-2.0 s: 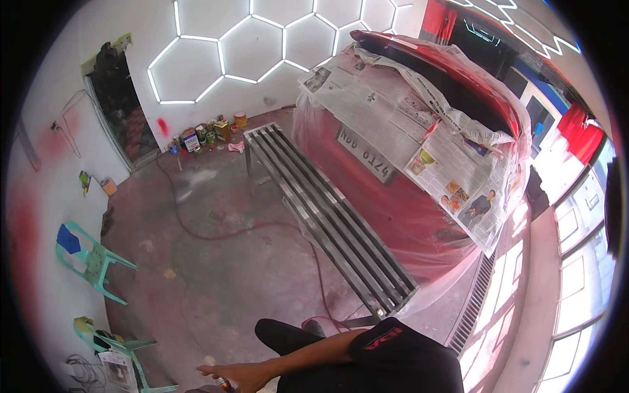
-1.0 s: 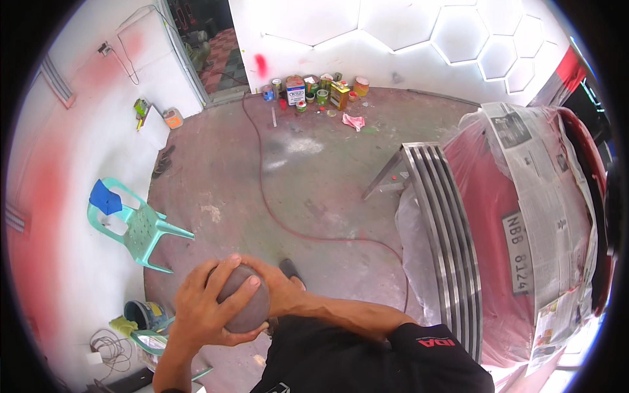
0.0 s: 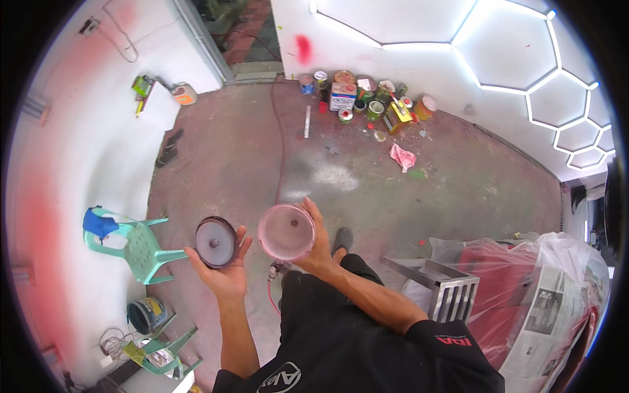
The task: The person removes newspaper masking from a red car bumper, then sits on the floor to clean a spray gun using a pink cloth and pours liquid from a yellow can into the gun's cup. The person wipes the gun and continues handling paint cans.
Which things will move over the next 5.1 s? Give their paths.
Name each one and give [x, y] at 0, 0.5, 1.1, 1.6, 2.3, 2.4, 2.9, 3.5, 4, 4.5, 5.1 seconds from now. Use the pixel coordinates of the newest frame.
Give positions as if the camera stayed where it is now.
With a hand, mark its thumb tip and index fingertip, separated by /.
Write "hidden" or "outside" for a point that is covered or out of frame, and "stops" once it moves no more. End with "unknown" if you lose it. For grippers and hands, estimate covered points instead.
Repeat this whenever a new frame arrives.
orange spray gun with plastic cup: [286, 241] [320, 120] [318, 101] [298, 106] [259, 146] [250, 149] [238, 163] [241, 166] [238, 168] [238, 173] [236, 177]
round gray spray cup lid: [215, 243] [270, 160] [296, 154] stops
red-tipped mixing stick: hidden hidden hidden hidden [392, 99] [392, 99] [392, 99] [397, 102] [393, 88] [386, 88] [386, 87]
left hand: [186, 250]/[211, 224] [255, 164]/[267, 161] [291, 160]/[295, 163] [297, 147]/[291, 155] [269, 141]/[271, 145] [260, 145]/[263, 150] [242, 157]/[246, 162] [245, 161]/[244, 164] [243, 164]/[243, 169] [241, 168]/[243, 172] [240, 171]/[242, 176]
right hand: [273, 252]/[308, 198] [311, 135]/[328, 93] [321, 107]/[320, 99] [300, 111]/[298, 106] [308, 112]/[299, 93] [325, 98]/[325, 84] [394, 114]/[401, 113] [404, 114]/[407, 115] [400, 100]/[398, 102] [394, 100]/[392, 100] [394, 96]/[392, 97]

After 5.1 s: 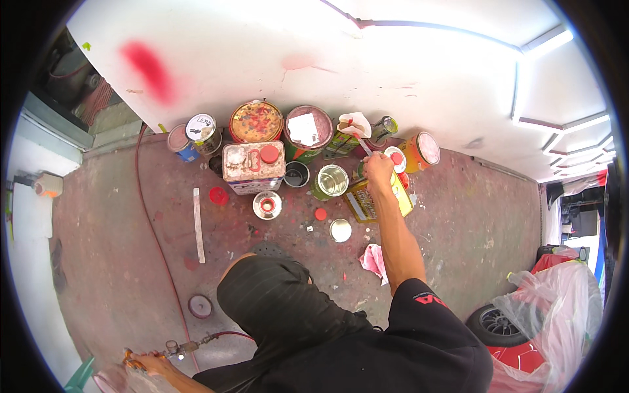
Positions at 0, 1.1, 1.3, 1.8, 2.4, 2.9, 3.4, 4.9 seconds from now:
orange spray gun with plastic cup: [129, 363] [135, 362] [134, 363] [131, 361] [131, 358] [132, 363] [136, 363] [130, 337]
red-tipped mixing stick: [363, 144] [361, 141] [350, 127] stops
small silver can lid: [340, 231] [340, 231] [340, 231] [339, 230] [344, 194] [334, 179] stops
yellow rectangular thinner can: [378, 198] [378, 198] [378, 198] [378, 198] [378, 198] [378, 198] [378, 198] [372, 214]
left hand: [130, 353]/[136, 352] [134, 351]/[142, 352] [133, 353]/[140, 352] [131, 350]/[135, 350] [131, 347]/[134, 346] [132, 352]/[135, 352] [136, 353]/[141, 352] [132, 329]/[139, 329]
right hand: [375, 151]/[369, 155] [375, 146]/[370, 150] [378, 127]/[368, 136] [334, 242]/[342, 217] [335, 204]/[355, 194] [326, 192]/[341, 186] [323, 192]/[339, 181] [392, 218]/[406, 208]

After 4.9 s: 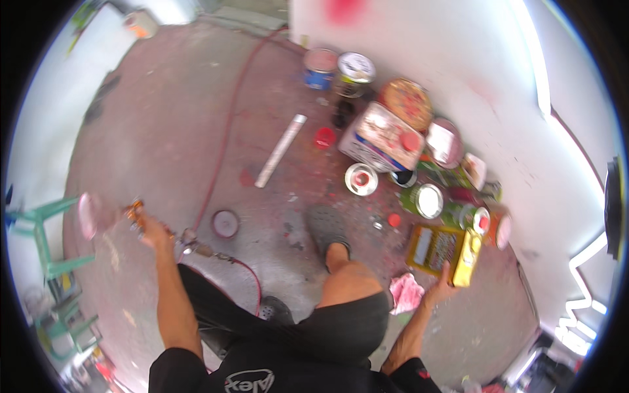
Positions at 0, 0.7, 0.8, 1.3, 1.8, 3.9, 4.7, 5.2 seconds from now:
orange spray gun with plastic cup: [130, 214] [157, 210] [166, 207] [207, 216] [222, 217] [178, 193] [184, 200] [203, 207]
yellow rectangular thinner can: [445, 253] [489, 211] [464, 194] [117, 224] [110, 267] [509, 300] [443, 241] [424, 285]
left hand: [137, 208]/[144, 212] [167, 209]/[173, 212] [174, 213]/[181, 217] [208, 229]/[202, 226] [226, 234]/[213, 224] [189, 205]/[193, 206] [199, 209]/[199, 207] [210, 223]/[206, 217]
right hand: [447, 264]/[461, 264] [506, 266]/[527, 236] [495, 253]/[524, 212] [269, 228]/[295, 68] [273, 226]/[188, 127] [463, 274]/[488, 281] [439, 244]/[457, 252] [410, 238]/[411, 236]

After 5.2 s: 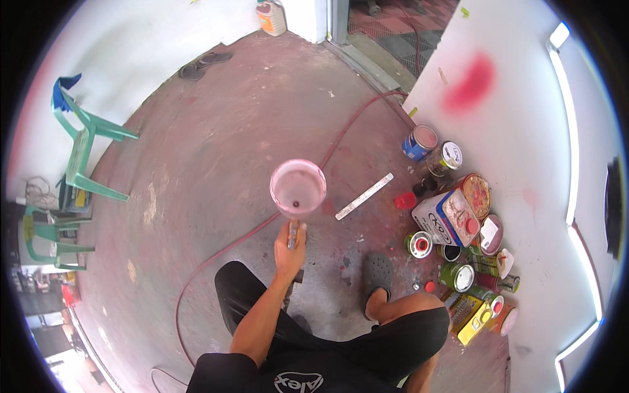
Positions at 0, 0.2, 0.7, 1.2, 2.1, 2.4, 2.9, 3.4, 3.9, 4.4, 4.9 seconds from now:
orange spray gun with plastic cup: [296, 211] [298, 215] [211, 200] [215, 202] [248, 190] [279, 175] [271, 172] [259, 178] [235, 190] [223, 200] [227, 194]
left hand: [297, 227]/[293, 221] [298, 230]/[294, 224] [228, 205]/[234, 212] [234, 207]/[237, 210] [270, 207]/[271, 200] [280, 200]/[275, 191] [273, 195]/[267, 187] [261, 200]/[261, 192] [245, 209]/[253, 209] [240, 205]/[244, 214] [237, 198]/[240, 201]
right hand: [441, 304]/[440, 304] [510, 266]/[508, 251] [367, 283]/[361, 266] [371, 271]/[351, 255] [305, 201]/[299, 199] [294, 186]/[280, 187] [288, 181]/[276, 184] [282, 178]/[268, 183] [283, 191]/[277, 196] [296, 293]/[291, 276] [461, 350]/[467, 341]

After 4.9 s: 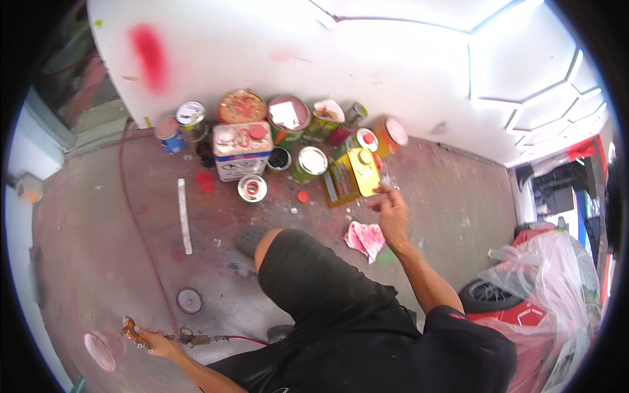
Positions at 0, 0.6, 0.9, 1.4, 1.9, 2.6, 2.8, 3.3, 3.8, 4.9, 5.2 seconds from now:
orange spray gun with plastic cup: [128, 336] [131, 337] [136, 329] [130, 344] [147, 364] [152, 320] [152, 314] [161, 311] [154, 314] [144, 318] [149, 314]
pink stained cloth: [365, 239] [357, 246] [315, 247] [118, 235] [99, 299] [130, 363] [128, 342] [159, 303] [139, 342] [123, 299] [88, 304]
left hand: [133, 330]/[138, 328] [137, 329]/[144, 331] [142, 322]/[155, 325] [138, 337]/[140, 337] [159, 366]/[151, 366] [171, 335]/[148, 331] [171, 327]/[147, 322] [173, 326]/[153, 324] [166, 325]/[151, 322] [166, 328]/[148, 331] [171, 322]/[152, 323]
right hand: [376, 199]/[371, 188] [360, 248]/[368, 245] [356, 242]/[359, 235] [130, 211]/[118, 203] [96, 282]/[89, 277] [148, 340]/[142, 343] [149, 321]/[141, 324] [174, 292]/[172, 292] [155, 321]/[140, 326] [119, 281]/[130, 284] [106, 318]/[99, 296]

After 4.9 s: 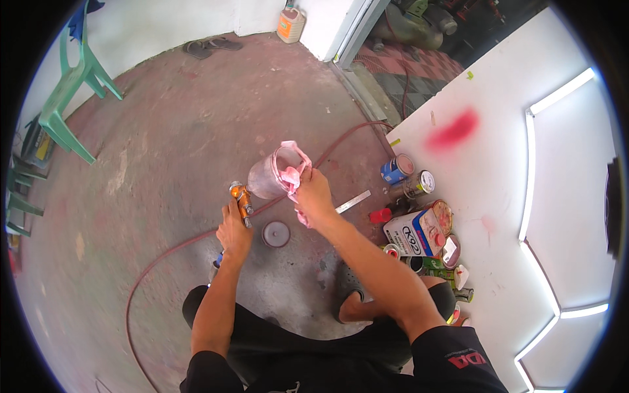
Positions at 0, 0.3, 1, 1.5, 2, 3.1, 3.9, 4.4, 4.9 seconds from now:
orange spray gun with plastic cup: [249, 194] [255, 199] [257, 202] [237, 200] [243, 223] [249, 222] [257, 221] [255, 218] [261, 220]
pink stained cloth: [293, 177] [289, 136] [263, 129] [281, 194] [299, 224] [298, 240] stops
left hand: [245, 221]/[235, 200] [255, 225]/[245, 204] [256, 229]/[259, 224] [249, 229]/[255, 213] [248, 243]/[258, 234] [254, 241]/[259, 237] stops
right hand: [304, 169]/[297, 180] [275, 158]/[288, 146] [277, 118]/[260, 136] [284, 174]/[272, 182] [276, 218]/[281, 218] [275, 216]/[285, 225] [280, 215]/[280, 216] [278, 210]/[276, 214] [272, 209]/[276, 209]

